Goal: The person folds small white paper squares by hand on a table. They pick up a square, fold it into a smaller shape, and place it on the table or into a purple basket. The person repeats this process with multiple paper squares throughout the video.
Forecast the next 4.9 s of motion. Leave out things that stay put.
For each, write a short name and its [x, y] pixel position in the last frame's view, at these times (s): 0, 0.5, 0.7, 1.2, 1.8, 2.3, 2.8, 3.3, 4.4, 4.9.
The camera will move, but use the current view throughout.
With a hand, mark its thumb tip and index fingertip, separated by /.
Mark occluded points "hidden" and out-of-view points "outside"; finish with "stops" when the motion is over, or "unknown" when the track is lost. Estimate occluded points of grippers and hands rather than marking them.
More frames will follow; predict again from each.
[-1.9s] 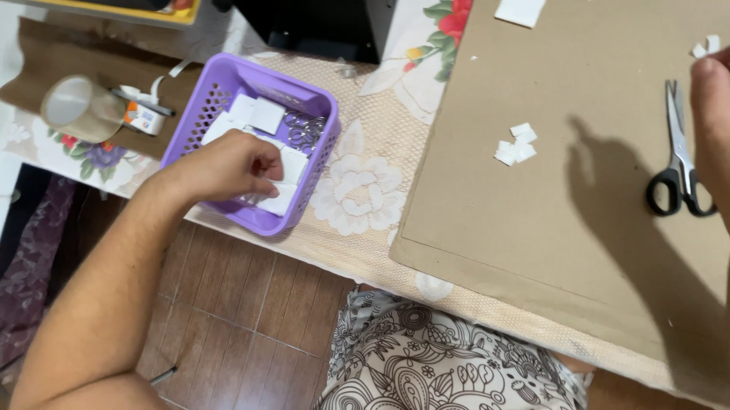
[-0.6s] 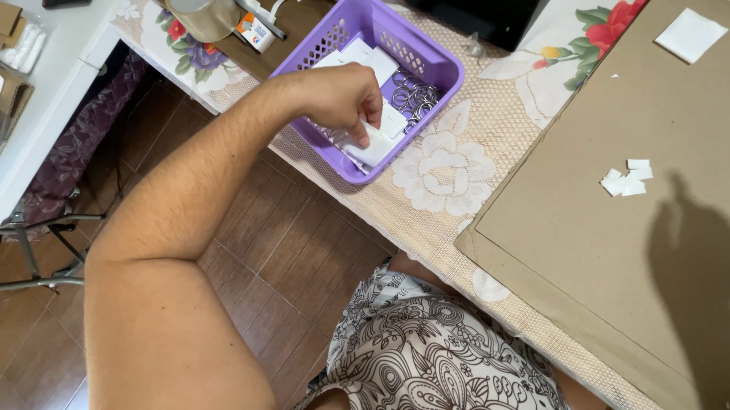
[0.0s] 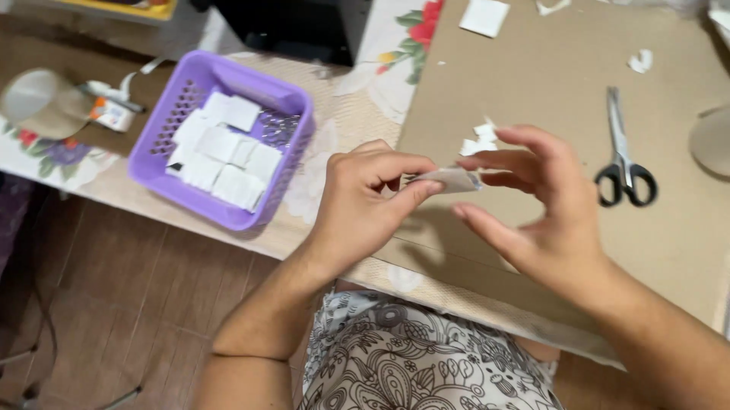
white paper square: [449, 180] [496, 175] [498, 169] [516, 144] [509, 148] [506, 147] [507, 150] [518, 162] [524, 173] [513, 139]
small translucent tape piece: [490, 123] [526, 124] [533, 115] [566, 100] [539, 163] [521, 165] [523, 163] hidden hidden hidden
left hand: [440, 184]/[438, 170] [498, 177]/[496, 167] [498, 171]/[497, 162] [518, 165]/[516, 141] [509, 155]/[503, 141] [507, 157]/[498, 143] [506, 160]/[499, 149] [511, 175]/[512, 159] [523, 180]/[530, 161] [514, 153]/[516, 140]
right hand: [458, 221]/[504, 136] [513, 183]/[537, 136] [511, 177]/[541, 129] [532, 155]/[570, 115] [554, 170]/[563, 161] [532, 166]/[550, 156] [526, 158]/[548, 149] [535, 160]/[557, 158] [530, 183]/[533, 175] [520, 161]/[514, 184]

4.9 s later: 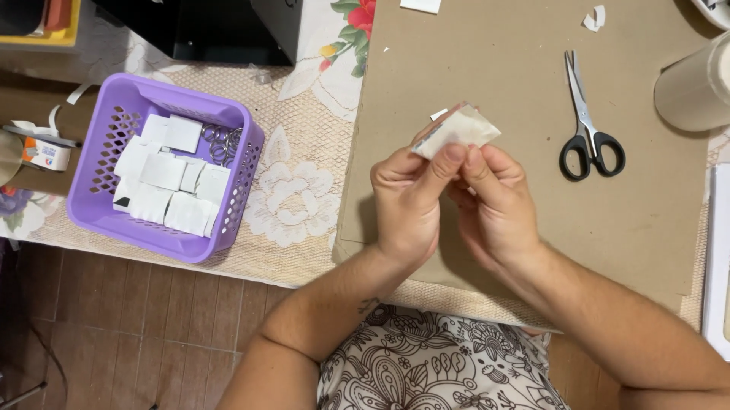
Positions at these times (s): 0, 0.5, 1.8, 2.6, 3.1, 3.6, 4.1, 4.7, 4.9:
white paper square: [457, 132] [385, 103] [381, 109] [385, 114] [385, 112] [385, 113] [389, 117] [395, 124] [412, 135]
small white paper strip: hidden hidden hidden hidden [433, 137] outside stops
left hand: [458, 149]/[460, 133] [383, 111]/[383, 109] [384, 114]/[361, 147] [382, 122]/[383, 113] [384, 120]/[385, 111] [389, 117]/[371, 144] [392, 120]/[392, 129] [399, 125]/[401, 116] [420, 135]/[420, 125]
right hand: [469, 153]/[467, 177] [480, 132]/[491, 102] [450, 122]/[441, 110] [434, 158]/[435, 144] [435, 149]/[437, 144] outside [450, 125]/[456, 108] [455, 135]/[455, 125] [448, 150]/[447, 119]

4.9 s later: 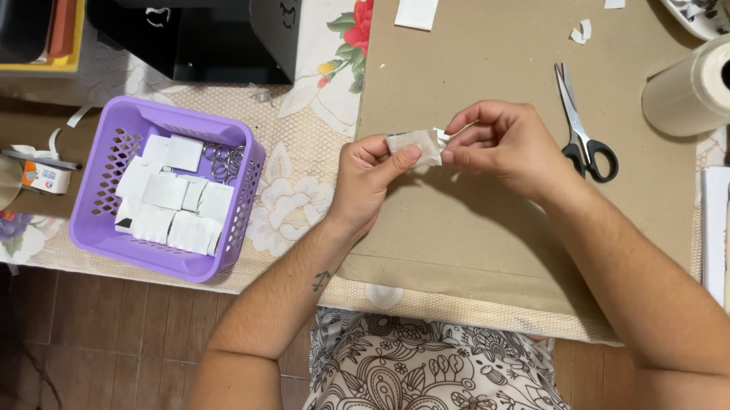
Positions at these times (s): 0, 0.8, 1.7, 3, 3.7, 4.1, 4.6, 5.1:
left hand: [422, 147]/[421, 138] [416, 147]/[419, 137] [418, 152]/[421, 143] [424, 153]/[427, 145] [426, 159]/[432, 145] [433, 158]/[436, 148] [423, 154]/[426, 144] [430, 152]/[433, 142]
right hand: [450, 161]/[447, 131] [451, 143]/[464, 117] [448, 164]/[462, 114] [463, 143]/[459, 143] [459, 133]/[455, 134] [453, 140]/[451, 142] [452, 134]/[450, 135] [447, 135]/[446, 138]

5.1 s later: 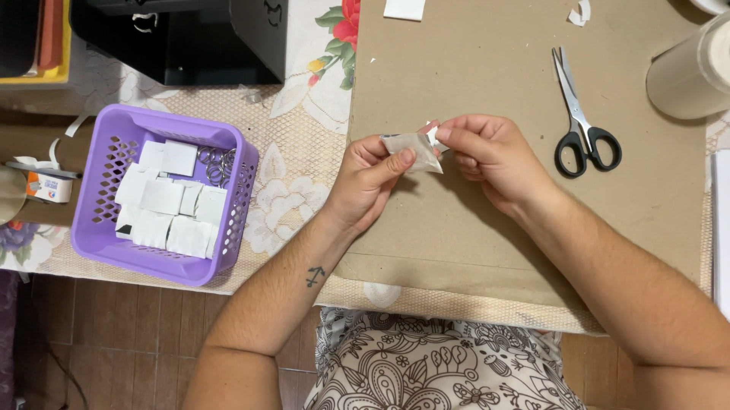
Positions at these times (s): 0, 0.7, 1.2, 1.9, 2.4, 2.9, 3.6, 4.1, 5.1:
white paper square: [413, 151] [408, 147] [414, 152] [428, 167] [431, 171] [425, 174] [424, 172] [416, 168] [427, 187]
small white tape backing strip: [433, 137] [434, 131] [456, 114] [462, 141] [467, 164] stops
small translucent tape piece: hidden [451, 86] [477, 64] [534, 36] [454, 143] [434, 153] [432, 149] [434, 151] hidden
left hand: [418, 149]/[422, 139] [413, 145]/[417, 135] [417, 155]/[420, 150] [431, 171]/[430, 178] [435, 175]/[435, 173] [435, 176]/[438, 166] [431, 175]/[431, 149] [428, 172]/[428, 149] [418, 189]/[422, 177]
right hand: [436, 131]/[435, 134] [454, 120]/[459, 92] [473, 103]/[490, 68] [531, 54]/[551, 34] [463, 148]/[462, 141] [432, 161]/[445, 163] [436, 160]/[444, 150] [430, 157]/[451, 148] [451, 181]/[452, 182]

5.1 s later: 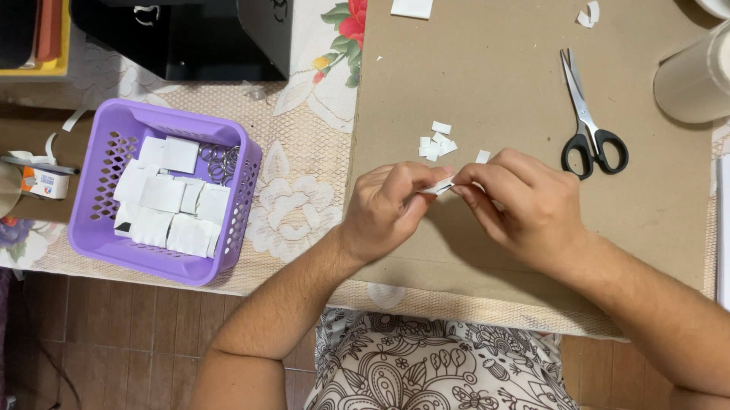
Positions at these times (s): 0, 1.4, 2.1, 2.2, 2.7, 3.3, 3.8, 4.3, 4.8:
white paper square: [438, 186] [421, 181] [424, 157] [421, 156] [437, 170] [445, 148] [449, 153] [445, 154] [455, 110]
left hand: [427, 188]/[433, 175] [432, 186]/[429, 109] [429, 158]/[426, 134] [423, 155]/[421, 136] [428, 151]/[430, 147] [427, 152]/[427, 142] [429, 156]/[432, 148] [429, 158]/[431, 157] [425, 144]/[421, 121]
right hand: [463, 179]/[464, 180] [433, 173]/[431, 174] [463, 149]/[460, 160] [445, 171]/[444, 173] [447, 187]/[452, 188] [453, 162]/[460, 169] [473, 137]/[469, 146] [464, 143]/[462, 147] [477, 101]/[478, 109]

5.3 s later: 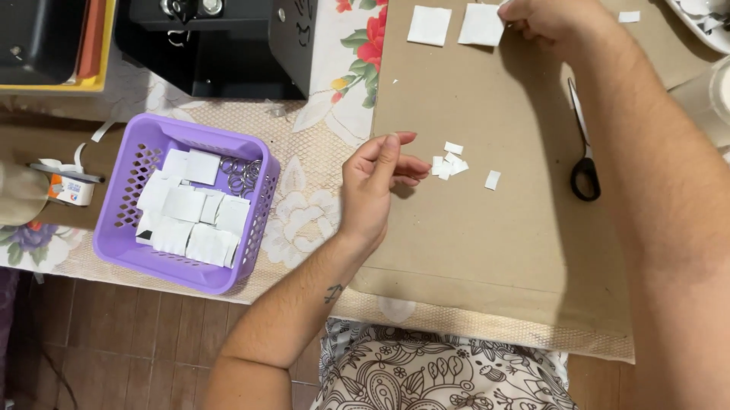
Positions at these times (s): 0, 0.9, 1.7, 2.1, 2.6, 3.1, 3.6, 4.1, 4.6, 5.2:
white paper square: [209, 245] [209, 245] [209, 245] [209, 245] [209, 245] [210, 253] [212, 252] [194, 247] [308, 260] [462, 205]
left hand: [393, 137]/[415, 139] [435, 177]/[439, 165] [268, 200]/[265, 192] [199, 240]/[203, 239] [200, 247]/[212, 231] [206, 256]/[196, 239] [201, 257]/[206, 239] [195, 253]/[196, 234] [308, 265]/[307, 247] [467, 212]/[466, 186]
right hand: [505, 11]/[516, 23] [516, 137]/[520, 137] [497, 180]/[500, 168] [502, 171]/[503, 159] [500, 159]/[504, 148] [499, 157]/[506, 145] [499, 158]/[502, 148] [494, 163]/[497, 152] [383, 274]/[372, 238] [470, 202]/[474, 190]

